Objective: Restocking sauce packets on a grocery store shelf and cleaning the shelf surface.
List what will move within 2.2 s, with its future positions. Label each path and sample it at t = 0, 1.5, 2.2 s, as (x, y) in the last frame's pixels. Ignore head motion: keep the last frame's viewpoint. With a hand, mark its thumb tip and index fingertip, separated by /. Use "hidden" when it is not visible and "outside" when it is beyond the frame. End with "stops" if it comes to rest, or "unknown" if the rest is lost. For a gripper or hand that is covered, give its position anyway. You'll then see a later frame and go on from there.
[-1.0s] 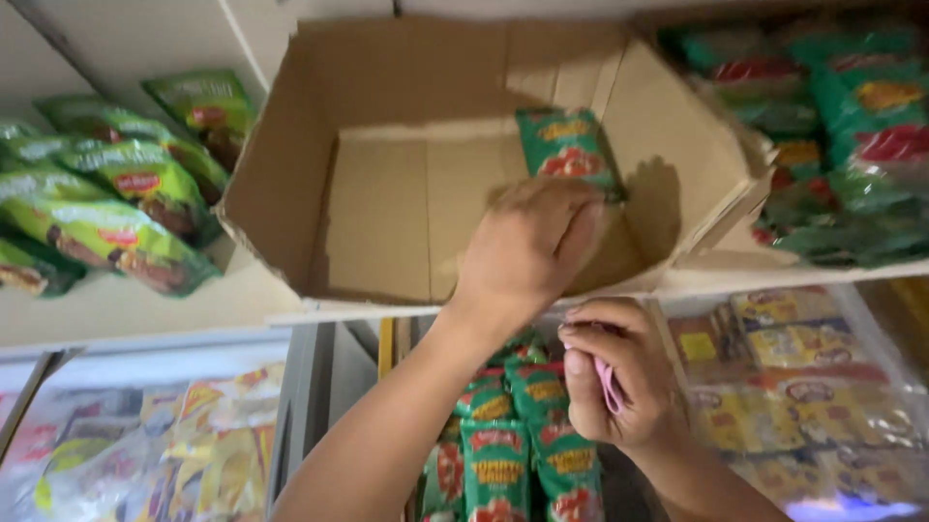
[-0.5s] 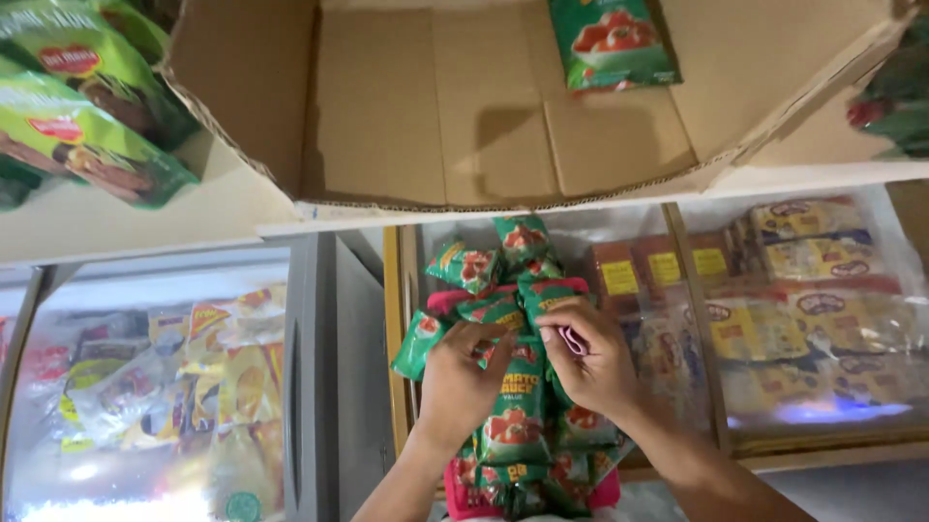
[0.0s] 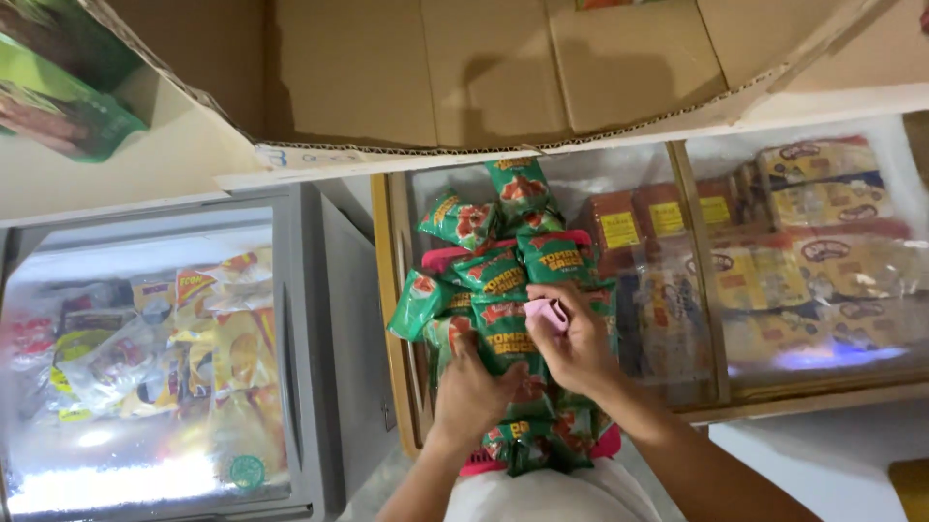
pink cleaning cloth: (544, 312) (513, 360) (502, 340)
green tomato sauce packet: (509, 358) (461, 318) (491, 365)
left hand: (519, 363)/(472, 333) (415, 284)/(468, 270) (455, 314)/(511, 304)
right hand: (533, 313)/(530, 299) (524, 420)/(506, 408) (501, 357)/(497, 323)

